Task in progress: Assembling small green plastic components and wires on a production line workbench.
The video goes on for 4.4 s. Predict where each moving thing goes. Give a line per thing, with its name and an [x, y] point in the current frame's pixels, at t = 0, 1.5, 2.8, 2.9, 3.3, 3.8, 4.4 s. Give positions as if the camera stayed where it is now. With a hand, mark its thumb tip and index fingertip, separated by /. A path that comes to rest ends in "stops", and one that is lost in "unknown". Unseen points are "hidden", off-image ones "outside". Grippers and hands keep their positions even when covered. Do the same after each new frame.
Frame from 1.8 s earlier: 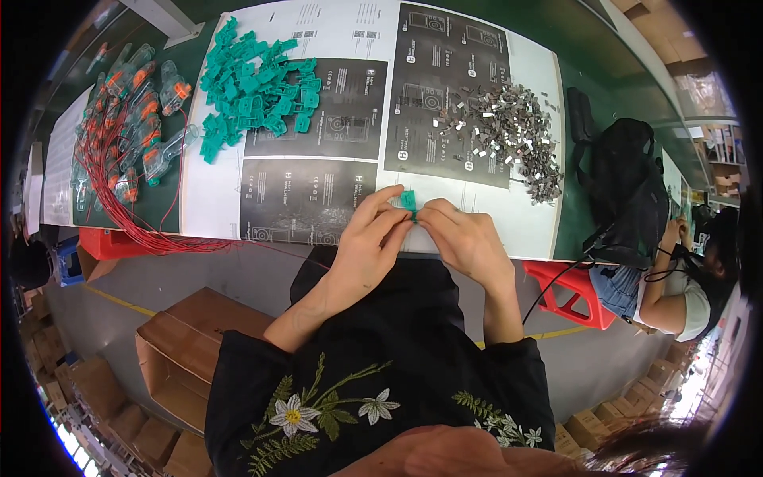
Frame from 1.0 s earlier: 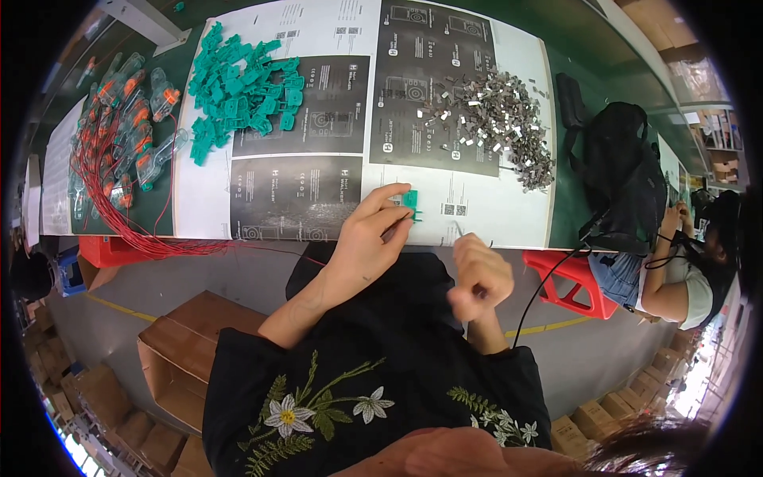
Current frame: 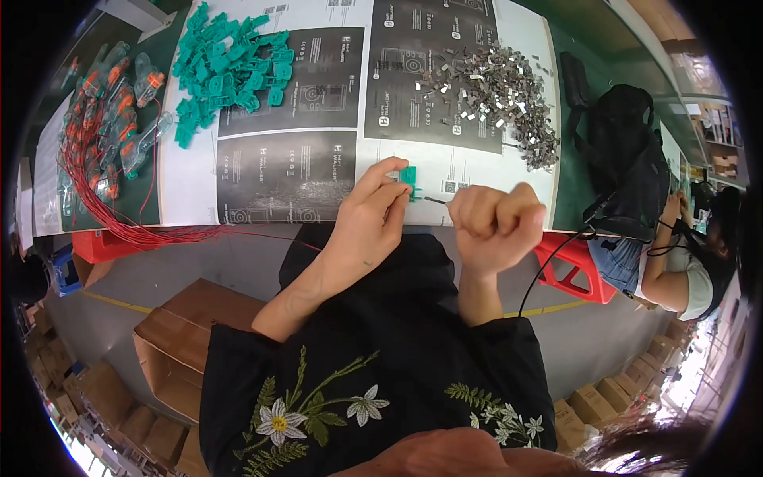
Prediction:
small screwdriver-like tool: [439, 202] [515, 198] [455, 214] [453, 213] [448, 218] [444, 222] [452, 208]
long red wire: [286, 240] [293, 238] [302, 239] [301, 237] [298, 234] [291, 233] [284, 232]
right hand: [530, 212]/[495, 234] [488, 161]/[473, 187] [435, 189]/[441, 181] [432, 190]/[438, 183] [428, 194]/[433, 186] [433, 201]/[430, 193] [432, 195]/[432, 188]

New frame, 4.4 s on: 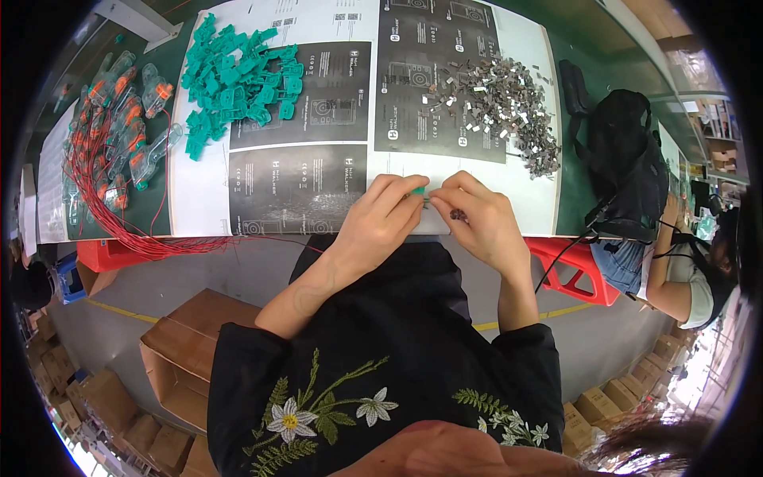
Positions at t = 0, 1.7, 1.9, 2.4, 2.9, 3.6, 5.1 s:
green plastic housing: [420, 191] [421, 207] [416, 202] [418, 204] [423, 209] [423, 199] [496, 250]
small screwdriver-like tool: [459, 216] [460, 225] [426, 226] [431, 216] [427, 207] hidden [473, 288]
long red wire: [296, 242] [300, 247] [298, 244] [293, 247] [304, 250] hidden [399, 296]
left hand: [416, 209]/[419, 197] [417, 219]/[420, 194] [411, 227]/[417, 206] [396, 231]/[412, 207] [400, 233]/[410, 211] [416, 231]/[419, 212] [343, 221]/[343, 210]
right hand: [439, 204]/[439, 197] [439, 220]/[445, 222] [407, 265]/[427, 279] [424, 269]/[454, 277] [489, 230]/[480, 250] [441, 210]/[438, 211] [509, 256]/[504, 277]

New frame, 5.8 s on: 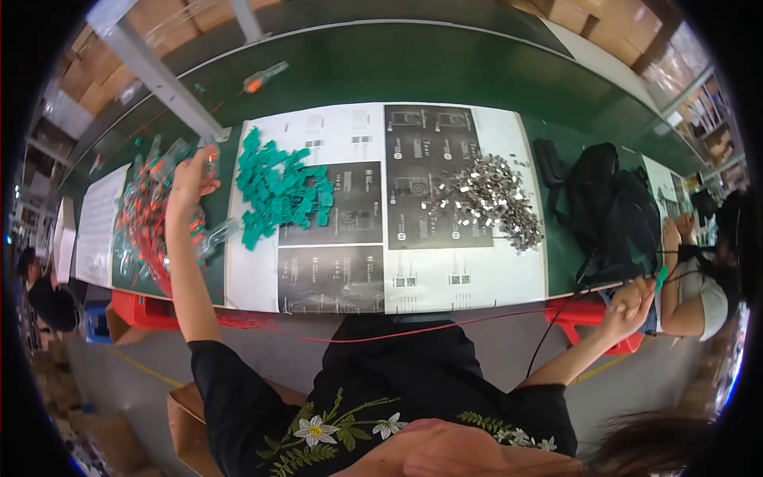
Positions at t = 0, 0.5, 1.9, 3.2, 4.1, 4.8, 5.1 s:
green plastic housing: [662, 277] [684, 213] [541, 98] stops
long red wire: [417, 330] [393, 128] [324, 115] stops
long red wire: hidden hidden hidden hidden [315, 339] [348, 361] [373, 332]
clear and orange plastic handle: [209, 157] [261, 80] [246, 71] stops
clear and orange plastic handle: [215, 238] hidden hidden [218, 228] [158, 176] [208, 183] [208, 183]
left hand: [210, 147]/[214, 164] [257, 70]/[261, 82] [241, 242]/[240, 210] [209, 251]/[196, 247] [146, 197]/[150, 181] [256, 243]/[261, 232] [383, 305]/[390, 291]
right hand: [653, 290]/[652, 289] [682, 214]/[680, 204] [451, 223]/[438, 226] [370, 325]/[364, 331] [387, 368]/[381, 369] [405, 367]/[392, 359] [367, 370]/[359, 362]

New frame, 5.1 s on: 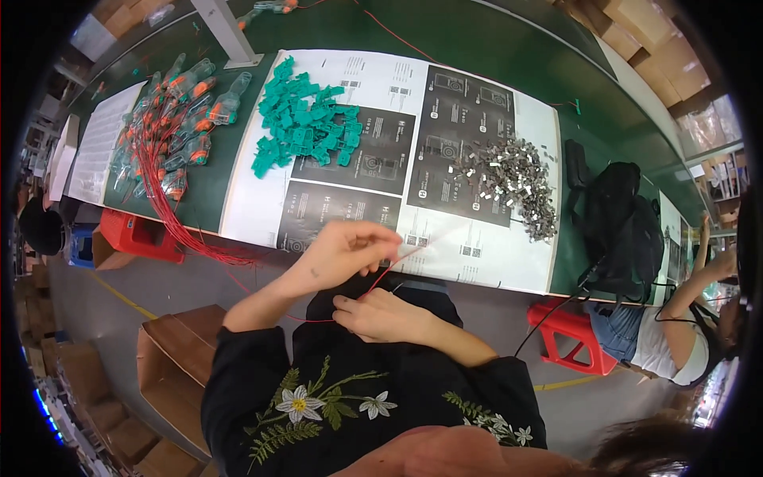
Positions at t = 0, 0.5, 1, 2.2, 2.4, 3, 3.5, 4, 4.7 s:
green plastic housing: hidden hidden hidden [408, 222] [409, 226] [419, 232] stops
small screwdriver-like tool: hidden hidden [454, 265] hidden hidden [520, 245] [506, 240] [491, 235] [456, 247]
long red wire: [372, 286] [403, 236] [265, 281] [261, 276] [253, 288] [258, 300] [275, 276] [275, 272] [269, 278]
left hand: [391, 258]/[400, 245] [391, 253]/[396, 246] [404, 270]/[406, 266] [375, 280]/[384, 269] [395, 278]/[400, 273] [415, 264]/[415, 256] [405, 268]/[406, 263] [408, 270]/[410, 264] [413, 266]/[413, 258]
right hand: [355, 327]/[348, 317] [362, 307]/[358, 297] [411, 255]/[411, 247] [414, 237]/[420, 229] [446, 235]/[451, 225] [502, 229]/[502, 214] [451, 205]/[448, 195] [475, 222]/[473, 211] [438, 235]/[438, 227]

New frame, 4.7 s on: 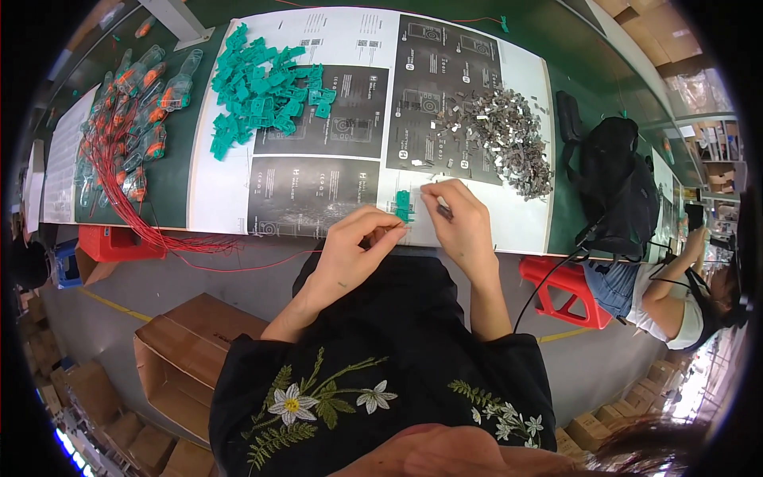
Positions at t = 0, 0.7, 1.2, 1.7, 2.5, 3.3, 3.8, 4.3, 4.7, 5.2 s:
green plastic housing: [403, 205] [403, 205] [403, 205] [403, 205] [403, 205] [403, 205] [403, 205] [402, 204] [415, 206] [419, 206]
small screwdriver-like tool: [445, 211] [453, 251] [452, 253] [450, 255] [448, 266] [444, 276] [440, 253] hidden hidden hidden
long red wire: [244, 271] [246, 273] [244, 274] [246, 274] [248, 274] [242, 275] [248, 277] [248, 288] [251, 289] [252, 283]
small metal contact: [422, 188] [413, 226] [412, 226] [410, 229] [411, 234] [409, 250] [412, 233] [407, 220] hidden hidden
left hand: [399, 237]/[398, 227] [398, 238]/[394, 230] [399, 237]/[395, 230] [401, 239]/[397, 232] [401, 242]/[399, 237] [403, 257]/[410, 245] [401, 240]/[402, 229] [398, 225]/[399, 213] [412, 227]/[413, 215] [416, 227]/[417, 217]
right hand: [424, 199]/[423, 190] [419, 232]/[423, 226] [418, 231]/[424, 226] [417, 234]/[421, 228] [414, 241]/[420, 235] [418, 257]/[420, 250] [425, 240]/[422, 230] [420, 229]/[417, 220] [401, 260]/[425, 270] [392, 271]/[415, 288]

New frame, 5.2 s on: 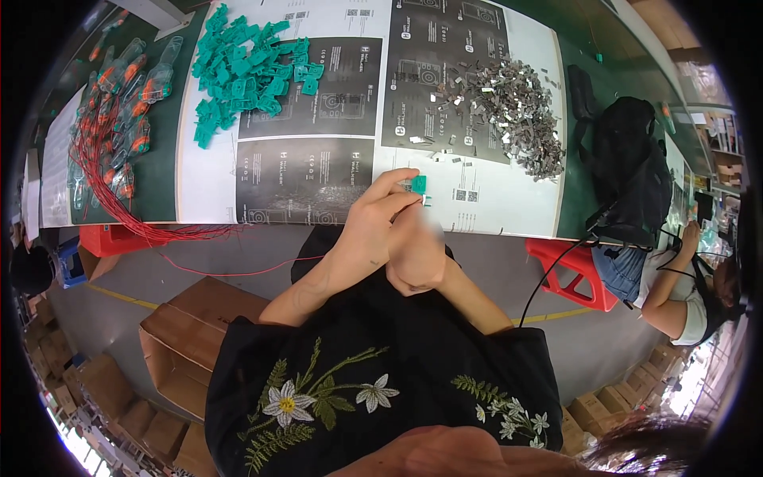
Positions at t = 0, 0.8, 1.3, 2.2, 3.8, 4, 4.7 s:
small screwdriver-like tool: hidden [428, 204] [516, 199] [453, 223] hidden [429, 211] [425, 209]
long red wire: [244, 275] [248, 279] [239, 287] [244, 282] [255, 282] [265, 284] [241, 285]
left hand: [416, 208]/[417, 197] [416, 207]/[419, 196] [409, 205]/[412, 197] [411, 203]/[412, 190] [405, 205]/[409, 194] [403, 204]/[406, 195] [399, 203]/[403, 189]
right hand: [391, 255]/[415, 273] [507, 184]/[468, 222] [492, 166]/[483, 186] [431, 199]/[438, 196] [425, 213]/[425, 205] stops

